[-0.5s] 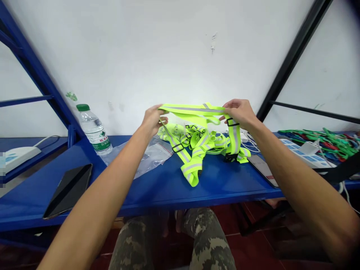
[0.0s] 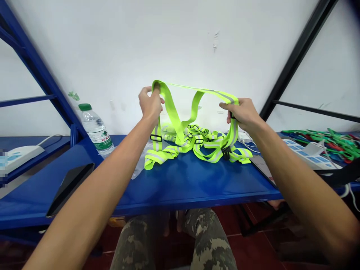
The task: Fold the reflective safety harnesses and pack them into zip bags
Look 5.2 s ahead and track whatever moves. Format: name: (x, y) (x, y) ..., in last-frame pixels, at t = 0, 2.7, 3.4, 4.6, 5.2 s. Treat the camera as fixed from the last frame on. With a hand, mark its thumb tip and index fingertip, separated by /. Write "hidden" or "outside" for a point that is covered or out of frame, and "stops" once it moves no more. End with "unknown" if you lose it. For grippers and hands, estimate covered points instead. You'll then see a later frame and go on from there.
neon yellow reflective harness: (188, 131) (193, 139) (196, 153) (187, 138) (185, 153)
left hand: (160, 81)/(157, 87) (189, 134)/(177, 112) (172, 116)/(170, 121) (179, 112)/(179, 113) (196, 145)/(194, 144)
right hand: (218, 106)/(221, 109) (190, 114)/(189, 113) (197, 126)/(198, 126) (206, 123)/(210, 114) (197, 132)/(198, 123)

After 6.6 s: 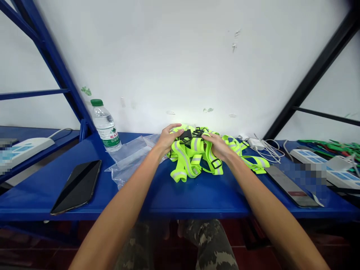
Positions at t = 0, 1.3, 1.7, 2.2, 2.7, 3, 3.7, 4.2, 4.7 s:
neon yellow reflective harness: (194, 154) (194, 163) (194, 165) (201, 150) (199, 142) (208, 118) (207, 146) (210, 154) (203, 150)
left hand: (187, 130)/(182, 125) (188, 139)/(184, 134) (193, 141)/(190, 134) (170, 140)/(176, 126) (159, 125)/(156, 119) (162, 118)/(156, 103) (177, 124)/(171, 121) (181, 123)/(174, 129) (197, 123)/(192, 127)
right hand: (201, 135)/(202, 138) (203, 147)/(200, 147) (202, 150)/(202, 151) (231, 139)/(240, 135) (237, 137)/(251, 137) (234, 120)/(241, 122) (220, 150)/(213, 130) (208, 197)/(201, 180) (205, 143)/(195, 139)

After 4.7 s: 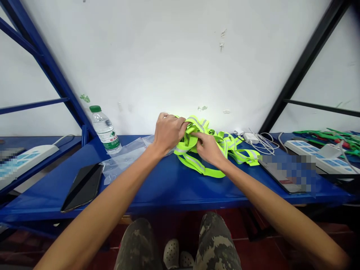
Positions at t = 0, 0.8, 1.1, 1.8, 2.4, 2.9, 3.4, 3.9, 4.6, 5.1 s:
neon yellow reflective harness: (197, 147) (194, 138) (195, 144) (201, 151) (202, 135) (201, 132) (194, 80) (188, 147) (188, 149) (181, 152)
left hand: (188, 122)/(185, 126) (162, 111)/(152, 116) (166, 125)/(153, 126) (194, 110)/(188, 101) (196, 133)/(196, 121) (176, 135)/(172, 137) (163, 60)/(159, 64) (180, 176)/(170, 159) (199, 170)/(195, 163) (185, 170)/(182, 165)
right hand: (199, 141)/(189, 137) (223, 133)/(229, 140) unknown

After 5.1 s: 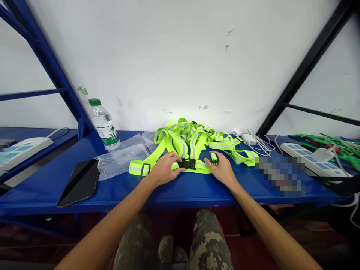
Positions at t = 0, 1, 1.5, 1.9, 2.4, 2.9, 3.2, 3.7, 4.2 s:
left hand: (185, 169)/(182, 163) (180, 165)/(175, 165) (194, 172)/(190, 171) (189, 153)/(187, 160) (180, 166)/(180, 167) (150, 187)/(163, 165) (164, 172)/(167, 149) (195, 171)/(197, 162) (194, 171)/(197, 165)
right hand: (207, 159)/(209, 154) (230, 161)/(228, 152) (227, 151)/(224, 154) (190, 162)/(189, 163) (190, 170)/(184, 165) (189, 171)/(184, 168) (192, 173)/(183, 168) (200, 175)/(194, 176) (200, 168)/(198, 170)

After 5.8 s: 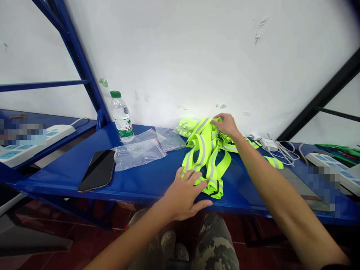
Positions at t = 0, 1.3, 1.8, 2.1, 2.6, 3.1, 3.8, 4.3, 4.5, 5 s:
left hand: (213, 204)/(209, 186) (214, 185)/(211, 176) (214, 182)/(210, 171) (212, 187)/(207, 167) (207, 167)/(205, 161) (206, 159)/(200, 165) (205, 159)/(202, 158) (203, 156)/(201, 156) (204, 157)/(202, 161) (200, 149)/(198, 154)

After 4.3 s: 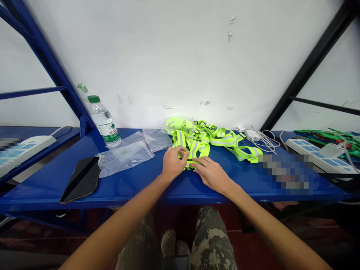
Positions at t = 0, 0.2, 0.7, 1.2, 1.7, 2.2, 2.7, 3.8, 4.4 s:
neon yellow reflective harness: (190, 151) (190, 151) (190, 154) (191, 156) (195, 159) (194, 157) (195, 158) (193, 156) (192, 156)
left hand: (189, 153)/(188, 153) (189, 154)/(189, 158) (186, 146)/(185, 152) (188, 148)/(187, 149) (188, 150)/(187, 150) (188, 149)/(185, 150) (187, 148)/(185, 152) (188, 149)/(187, 151) (186, 141)/(186, 146)
right hand: (196, 170)/(189, 167) (196, 166)/(189, 163) (194, 155)/(189, 154) (196, 152)/(194, 155) (199, 148)/(199, 150) (197, 148)/(195, 145) (205, 161)/(202, 154) (195, 167)/(192, 159) (196, 151)/(194, 155)

